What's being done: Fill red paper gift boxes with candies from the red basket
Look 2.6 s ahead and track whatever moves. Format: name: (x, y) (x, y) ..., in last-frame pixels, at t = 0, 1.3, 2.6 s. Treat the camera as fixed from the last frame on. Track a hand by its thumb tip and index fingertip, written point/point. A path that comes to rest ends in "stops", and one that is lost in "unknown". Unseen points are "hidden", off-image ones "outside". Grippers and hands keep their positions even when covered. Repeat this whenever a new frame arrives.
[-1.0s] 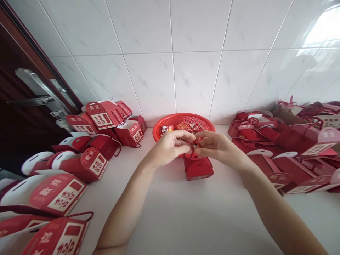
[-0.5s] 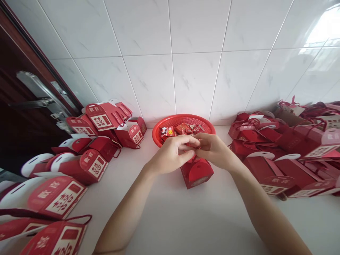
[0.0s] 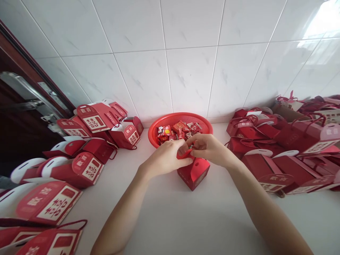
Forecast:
red paper gift box: (193, 171) (195, 174) (192, 180)
left hand: (192, 160)/(189, 154) (190, 169)/(186, 167) (199, 153)/(193, 162)
right hand: (193, 154)/(186, 149) (190, 160)/(183, 154) (206, 157)/(190, 151)

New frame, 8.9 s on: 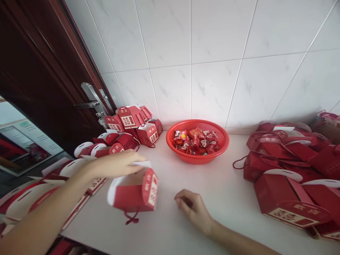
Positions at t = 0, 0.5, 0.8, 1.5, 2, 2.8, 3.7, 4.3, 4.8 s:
red paper gift box: hidden (195, 181) (194, 181) (188, 182) stops
red candy packets: hidden hidden hidden hidden hidden (196, 140) (201, 131) (202, 132) (209, 132)
right hand: (177, 200)/(176, 204) (202, 176)/(214, 187) (210, 170)/(208, 173) (207, 177)/(207, 179) (215, 171)/(210, 166) (207, 172)/(206, 176) (202, 130)/(205, 132) (203, 128)/(206, 132) (211, 125)/(210, 130)

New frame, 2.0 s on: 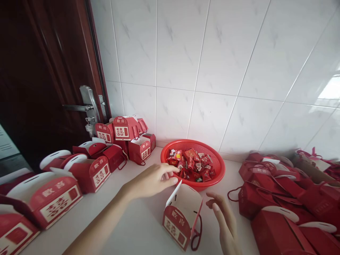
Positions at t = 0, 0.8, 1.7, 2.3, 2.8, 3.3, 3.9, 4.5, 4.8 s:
red candy packets: hidden (192, 163) (201, 155) (202, 156) (209, 157) stops
left hand: (178, 179)/(180, 174) (191, 167)/(194, 162) (195, 157)/(204, 161) (202, 157)/(203, 155) (199, 161)/(201, 159) (180, 179)/(189, 177) (179, 179)/(186, 176) (194, 171)/(198, 160) (193, 164)/(196, 151)
right hand: (214, 205)/(208, 197) (204, 204)/(203, 209) (204, 154)/(205, 157) (205, 153)/(206, 157) (212, 151)/(210, 155) (210, 151)/(208, 154) (208, 152)/(210, 159) (210, 152)/(211, 159) (212, 152)/(211, 157)

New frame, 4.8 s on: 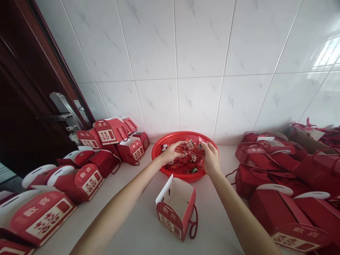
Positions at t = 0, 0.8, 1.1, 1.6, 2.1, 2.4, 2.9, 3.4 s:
left hand: (185, 156)/(188, 142) (180, 153)/(185, 149) (171, 158)/(171, 158) (172, 173)/(171, 166) (174, 175)/(176, 173) (177, 176)/(180, 174) (186, 167)/(183, 166) (189, 157)/(184, 155)

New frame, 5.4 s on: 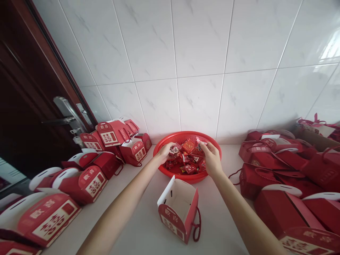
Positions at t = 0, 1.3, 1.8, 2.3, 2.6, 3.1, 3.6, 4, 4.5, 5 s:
left hand: (179, 143)/(179, 148) (173, 157)/(170, 155) (178, 150)/(173, 153) (178, 149)/(174, 149) (179, 156)/(173, 156) (178, 178)/(186, 171) (176, 168)/(175, 166) (183, 162)/(178, 162) (184, 153)/(182, 153) (187, 171)/(187, 170)
right hand: (199, 140)/(201, 148) (199, 139)/(196, 146) stops

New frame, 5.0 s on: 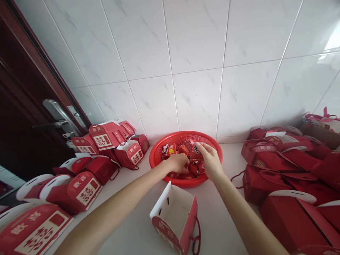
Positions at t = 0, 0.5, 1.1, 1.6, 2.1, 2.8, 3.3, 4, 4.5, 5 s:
red candy packets: (195, 150) (194, 150) (194, 152) (196, 151) (196, 151) (195, 154) (192, 155) (183, 158) stops
small red and white wrapped candies: hidden hidden hidden (186, 148) (172, 157) (169, 163) (169, 164) (168, 161) (171, 163) (172, 162)
left hand: (186, 174)/(186, 173) (193, 178)/(193, 176) (189, 172)/(186, 169) (195, 149)/(189, 156) (180, 150)/(180, 148) (174, 167)/(177, 164) (171, 158)/(169, 162) (173, 157)/(170, 162) (171, 158)/(171, 161) (172, 161)/(172, 156)
right hand: (195, 141)/(193, 148) (194, 141)/(194, 149) (194, 142)/(195, 151) (196, 141)/(196, 148) (196, 142)/(195, 147) (193, 143)/(193, 148) (189, 144)/(190, 151) (173, 158)/(177, 157) (175, 163)/(174, 155) (177, 162)/(175, 153)

